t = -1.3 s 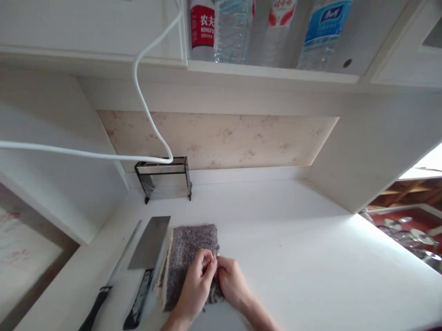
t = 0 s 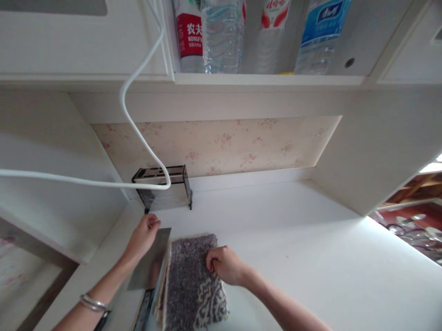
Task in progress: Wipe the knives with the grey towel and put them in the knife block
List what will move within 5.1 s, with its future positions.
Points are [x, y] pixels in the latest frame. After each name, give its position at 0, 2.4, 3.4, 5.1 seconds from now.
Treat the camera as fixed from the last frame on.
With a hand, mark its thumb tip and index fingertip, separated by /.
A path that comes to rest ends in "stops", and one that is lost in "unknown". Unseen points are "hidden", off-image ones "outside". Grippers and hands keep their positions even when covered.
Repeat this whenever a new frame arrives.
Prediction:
grey patterned towel: [193, 280] [193, 280] [202, 288] [228, 266]
broad steel cleaver: [149, 274] [149, 274] [148, 271] [233, 225]
left hand: [162, 220]/[158, 219] [194, 208]/[194, 196] [148, 306]/[145, 303] [220, 313]/[223, 277]
right hand: [218, 264]/[209, 272] [228, 210]/[229, 203] [214, 268]/[211, 261] [220, 272]/[217, 254]

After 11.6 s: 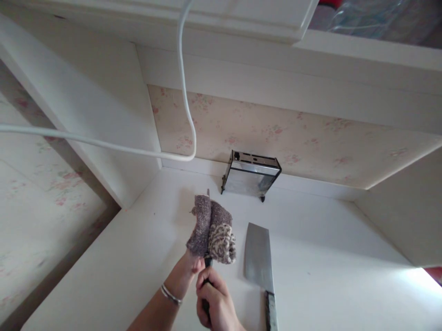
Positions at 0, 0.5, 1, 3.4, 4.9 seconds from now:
grey patterned towel: hidden hidden [176, 213] [302, 281] [323, 280]
broad steel cleaver: [261, 272] [261, 272] [261, 272] hidden [281, 248]
black-handled honing steel: [208, 257] [219, 251] [229, 244] [231, 264] [231, 264]

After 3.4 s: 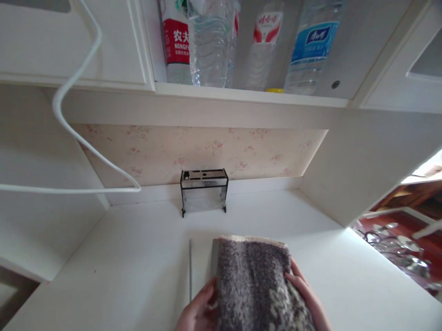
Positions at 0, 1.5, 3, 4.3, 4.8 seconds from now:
grey patterned towel: [256, 285] [279, 275] stops
broad steel cleaver: hidden [227, 260] [229, 160] [219, 172] [219, 171]
left hand: [211, 287]/[223, 279] [187, 275]/[191, 283] [178, 277]/[185, 281] [182, 280]/[187, 284] unknown
right hand: [289, 268]/[281, 254] [245, 294]/[240, 286] [247, 146]/[248, 148] [216, 169]/[218, 170] [219, 184]/[222, 177]

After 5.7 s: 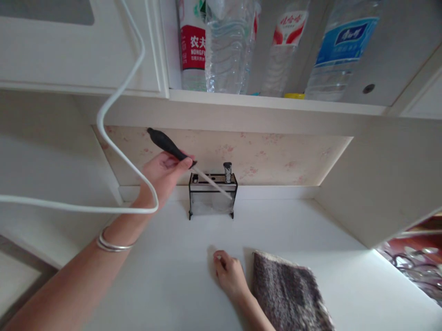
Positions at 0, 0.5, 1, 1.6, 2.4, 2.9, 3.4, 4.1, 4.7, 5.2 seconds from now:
grey patterned towel: [289, 292] [289, 292] [289, 292] [289, 292] [289, 292] [289, 292] [289, 292] [289, 292] [289, 292] [311, 299]
metal knife block with black frame: [213, 196] [213, 196] [213, 196] [213, 196] [212, 196] [232, 198] [254, 202] [263, 201] stops
black-handled honing steel: [192, 166] [185, 156] [188, 152] [211, 169] [259, 178] stops
left hand: [191, 161]/[187, 156] [186, 149]/[183, 151] [191, 145]/[188, 146] [217, 171]/[213, 173] [194, 174]/[191, 175] unknown
right hand: [216, 258]/[212, 259] [216, 254]/[212, 263] [214, 255]/[212, 265] [213, 254]/[212, 264] [214, 255]/[212, 266] [214, 257]/[213, 267] [214, 263]/[213, 271] [214, 264]/[212, 272] [221, 256]/[218, 267] [246, 259]/[243, 269]

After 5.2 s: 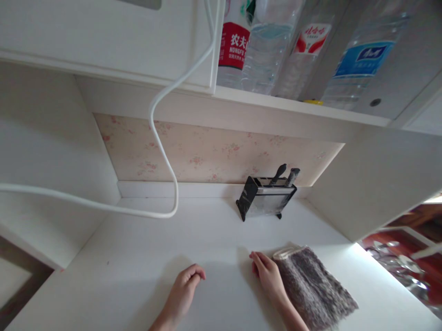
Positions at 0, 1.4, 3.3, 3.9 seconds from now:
metal knife block with black frame: [267, 199] [267, 199] [253, 203] [222, 216]
left hand: [200, 276]/[203, 282] [198, 273]/[203, 281] [199, 272]/[204, 277] [235, 190]/[226, 174]
right hand: [253, 253]/[249, 262] [202, 276]/[200, 289] [283, 192]/[279, 194] [252, 202]/[248, 197]

